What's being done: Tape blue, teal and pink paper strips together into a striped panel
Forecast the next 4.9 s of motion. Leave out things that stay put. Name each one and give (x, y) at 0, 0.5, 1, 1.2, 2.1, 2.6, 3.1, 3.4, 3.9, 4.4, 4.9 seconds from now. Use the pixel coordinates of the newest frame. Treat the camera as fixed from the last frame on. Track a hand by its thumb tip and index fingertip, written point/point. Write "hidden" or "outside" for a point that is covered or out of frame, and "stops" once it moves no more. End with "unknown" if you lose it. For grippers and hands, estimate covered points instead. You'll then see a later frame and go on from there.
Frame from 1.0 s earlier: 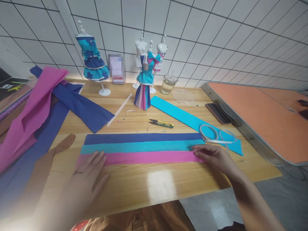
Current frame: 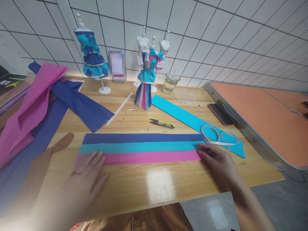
narrow pink paper strip: (143, 157) (143, 157) (144, 157) (144, 157) (144, 157) (147, 160) (147, 160) (147, 159) (146, 159) (145, 163) (144, 166)
left hand: (105, 178)/(104, 157) (105, 180)/(105, 158) (104, 180)/(105, 160) (104, 180)/(105, 160) (106, 178)/(105, 158) (106, 177)/(106, 158) (105, 180)/(106, 160) (105, 177)/(106, 159) (104, 177)/(107, 159) (104, 177)/(106, 160) (98, 177)/(103, 170)
right hand: (199, 151)/(198, 146) (200, 151)/(199, 143) (200, 150)/(202, 141) (201, 150)/(201, 142) (197, 162)/(193, 152) (179, 173)/(175, 158) unknown

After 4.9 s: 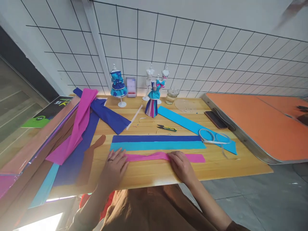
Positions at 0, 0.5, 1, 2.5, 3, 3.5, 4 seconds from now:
narrow pink paper strip: (155, 156) (156, 158) (155, 137) (131, 124) stops
white tape roll: (206, 135) (206, 135) (206, 135) (205, 134) (207, 134) (214, 136) (212, 135)
left hand: (126, 162)/(128, 159) (120, 158)/(125, 157) (120, 138)/(123, 136) (115, 132)/(121, 129) (121, 139)/(129, 139) stops
right hand: (172, 159)/(167, 155) (166, 166)/(165, 155) (180, 145)/(174, 140) (208, 141)/(206, 138) (202, 136)/(204, 139) (207, 138)/(208, 141) (208, 138)/(210, 140)

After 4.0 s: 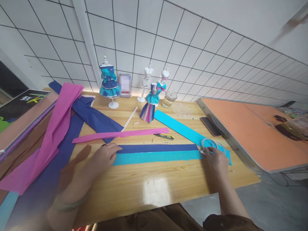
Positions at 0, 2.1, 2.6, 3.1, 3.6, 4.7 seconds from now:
left hand: (113, 153)/(122, 151) (97, 155)/(98, 151) (102, 150)/(103, 152) (101, 151)/(100, 153) (100, 154)/(99, 157) (92, 146)/(96, 147)

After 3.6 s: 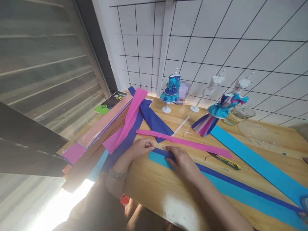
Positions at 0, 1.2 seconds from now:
left hand: (155, 148)/(153, 150) (152, 138)/(153, 141)
right hand: (169, 157)/(166, 149) (161, 157)/(163, 159)

